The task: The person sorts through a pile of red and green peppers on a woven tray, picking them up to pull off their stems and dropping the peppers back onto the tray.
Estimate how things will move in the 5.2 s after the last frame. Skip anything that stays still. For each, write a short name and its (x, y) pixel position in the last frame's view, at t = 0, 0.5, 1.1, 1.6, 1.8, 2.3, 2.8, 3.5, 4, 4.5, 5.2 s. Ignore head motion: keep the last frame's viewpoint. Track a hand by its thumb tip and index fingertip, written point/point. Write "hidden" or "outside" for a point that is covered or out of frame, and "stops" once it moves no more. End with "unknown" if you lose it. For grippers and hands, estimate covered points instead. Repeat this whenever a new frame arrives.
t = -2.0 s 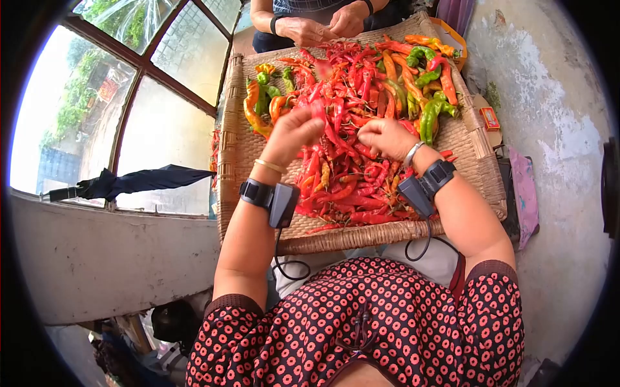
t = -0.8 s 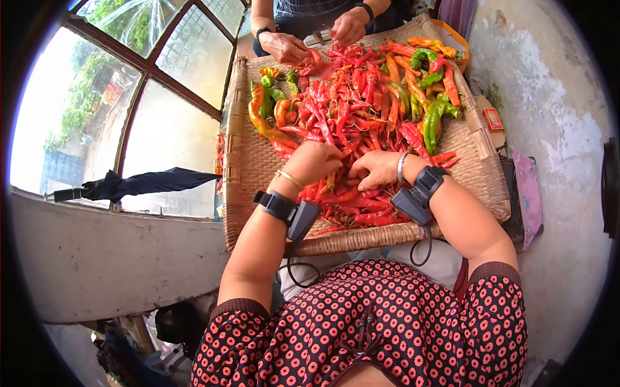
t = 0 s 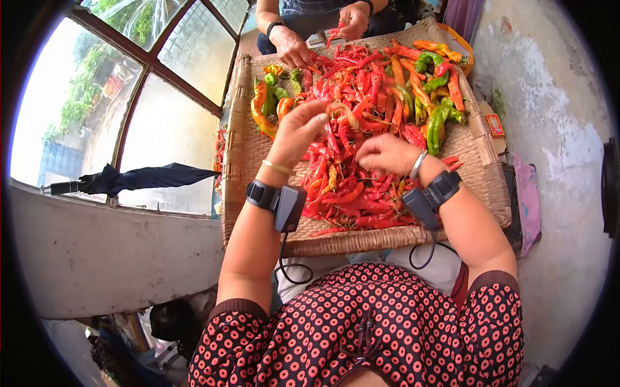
plump orange-red pepper: hidden hidden (368, 146) (352, 114) stops
left hand: (325, 114)/(329, 112) (339, 181)/(341, 176) (356, 156)/(364, 154) (331, 127)/(326, 131) (339, 191)/(328, 182) (315, 102)/(320, 108) (354, 185)/(355, 175) (310, 106)/(319, 103) (355, 199)/(358, 191) (360, 187)/(357, 184) (362, 154)/(364, 136)
right hand: (360, 162)/(357, 163) (365, 200)/(358, 192) (371, 146)/(369, 151) (366, 158)/(362, 158) (369, 154)/(365, 154) (373, 158)/(371, 156) (374, 159)/(373, 157) (388, 153)/(386, 151) (373, 188)/(371, 187) (369, 169)/(371, 174) (384, 139)/(382, 149)

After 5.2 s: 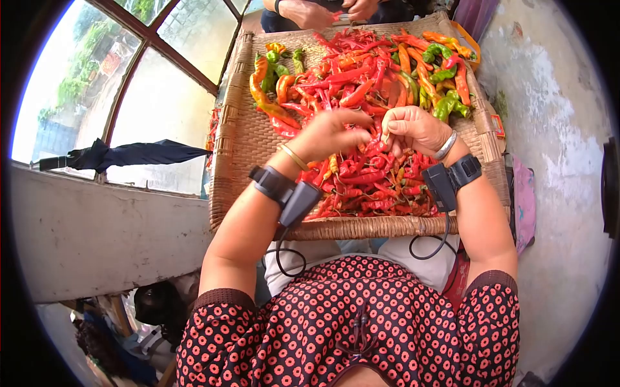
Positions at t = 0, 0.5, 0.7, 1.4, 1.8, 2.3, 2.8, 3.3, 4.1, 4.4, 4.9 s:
long red chili pepper: hidden (378, 155) (355, 112) hidden hidden hidden hidden hidden hidden hidden hidden
red chili pepper: hidden hidden hidden hidden hidden hidden hidden (355, 168) (336, 67) hidden hidden
left hand: (364, 136)/(368, 119) (378, 167)/(376, 173) (352, 106)/(358, 115) (351, 194)/(349, 182) (350, 175)/(344, 170) (374, 151)/(378, 138) (339, 99)/(342, 96) (340, 180)/(344, 173) (324, 81)/(329, 71) (344, 175)/(347, 160) (354, 136)/(355, 126)
right hand: (390, 123)/(387, 132) (387, 114)/(380, 121) (385, 115)/(377, 118) (372, 167)/(362, 169) (378, 139)/(373, 140) (381, 119)/(373, 127) (369, 149)/(362, 152) (367, 170)/(357, 161) (383, 174)/(380, 172) (386, 177)/(385, 172) (392, 129)/(387, 122)

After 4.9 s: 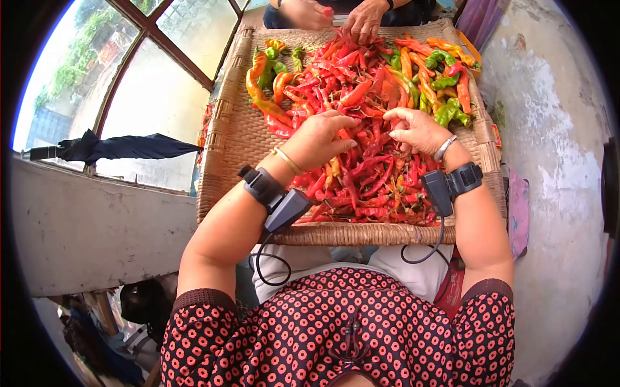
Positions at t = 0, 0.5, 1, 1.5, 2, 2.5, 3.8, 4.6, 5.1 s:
bunch of red peppers: (366, 184) (366, 184) (364, 178) (368, 156) (366, 163) (366, 163) (396, 161) (381, 144) (352, 133)
left hand: (353, 139)/(354, 129) (309, 198)/(296, 193) (327, 198)/(342, 189) (360, 146)/(364, 128) (361, 154)/(365, 152) (331, 115)/(331, 106) (390, 217)/(424, 216) (350, 165)/(355, 161) (336, 127)/(343, 114)
right hand: (392, 134)/(387, 127) (432, 197)/(437, 202) (404, 188)/(388, 175) (380, 128)/(369, 113) (384, 149)/(374, 140) (385, 156)/(372, 140) (381, 139)/(373, 127) (387, 133)/(376, 123) (375, 175)/(369, 176)

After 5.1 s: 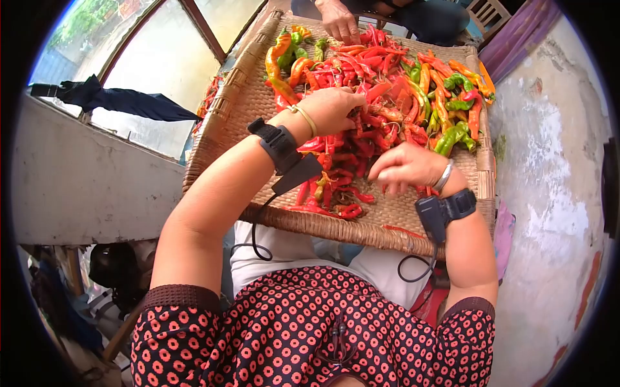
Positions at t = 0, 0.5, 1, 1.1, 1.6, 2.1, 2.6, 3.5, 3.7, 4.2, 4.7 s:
plump orange-red pepper: (378, 91) (378, 91) (378, 91) (378, 91) (378, 91) (378, 91) (374, 94) (403, 102) (411, 101) hidden hidden
bunch of red peppers: (368, 131) (371, 133) (370, 147) (368, 152) (368, 152) hidden hidden hidden hidden hidden hidden
wrinkled orange-red pepper: hidden hidden hidden (379, 137) (379, 118) (374, 130) hidden hidden hidden hidden hidden
left hand: (349, 122)/(359, 111) (342, 135)/(361, 125) (345, 142)/(370, 133) (346, 148)/(372, 141) (369, 129)/(368, 125) (367, 141)/(361, 148) (356, 114)/(360, 105) (377, 142)/(382, 135) (368, 153)/(370, 141) (362, 152)/(364, 144) (359, 144)/(360, 140)
right hand: (380, 177)/(373, 178) (367, 191)/(362, 184) (389, 130)/(389, 111) (387, 132)/(386, 119) (387, 105)/(388, 98) (388, 114)/(385, 109) (382, 137)/(382, 121) (400, 113)/(395, 124) (414, 110)/(414, 121) (491, 65)/(474, 75) unknown

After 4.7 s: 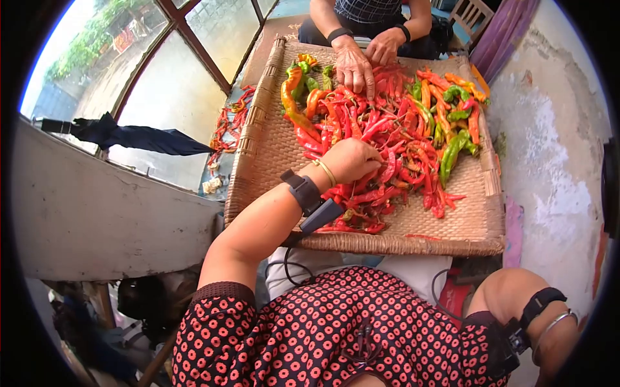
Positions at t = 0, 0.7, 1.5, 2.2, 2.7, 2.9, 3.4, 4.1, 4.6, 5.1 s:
red chili pepper: (387, 166) (377, 137) hidden hidden hidden hidden hidden hidden hidden hidden
long red chili pepper: hidden hidden hidden (363, 163) (358, 122) (365, 89) hidden hidden hidden hidden
slender orange pepper: hidden hidden hidden hidden hidden hidden hidden (401, 203) (390, 155) (368, 127)
left hand: (377, 167)/(378, 162) (368, 116)/(372, 124) (393, 186)/(390, 176) (370, 141)/(369, 142) (331, 95)/(335, 93) (334, 94)/(333, 83) (366, 173)/(363, 171) (341, 125)/(337, 124) (380, 162)/(373, 157) (371, 148)/(353, 146)

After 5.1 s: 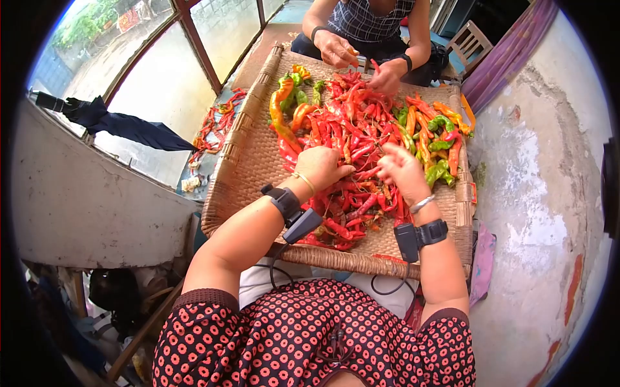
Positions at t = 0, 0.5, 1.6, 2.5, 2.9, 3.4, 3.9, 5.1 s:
left hand: (351, 169)/(334, 165) (348, 167)/(337, 170) (325, 145)/(320, 142) (336, 94)/(338, 81) (298, 178)/(309, 161) (293, 167)/(291, 163) (298, 156)/(291, 161) (319, 166)/(307, 157)
right hand: (383, 161)/(381, 147) (360, 190)/(357, 179) (363, 208)/(360, 201) (369, 203)/(366, 197) (367, 204)/(364, 200) (367, 209)/(366, 202) (365, 191)/(362, 187) (354, 207)/(352, 201)

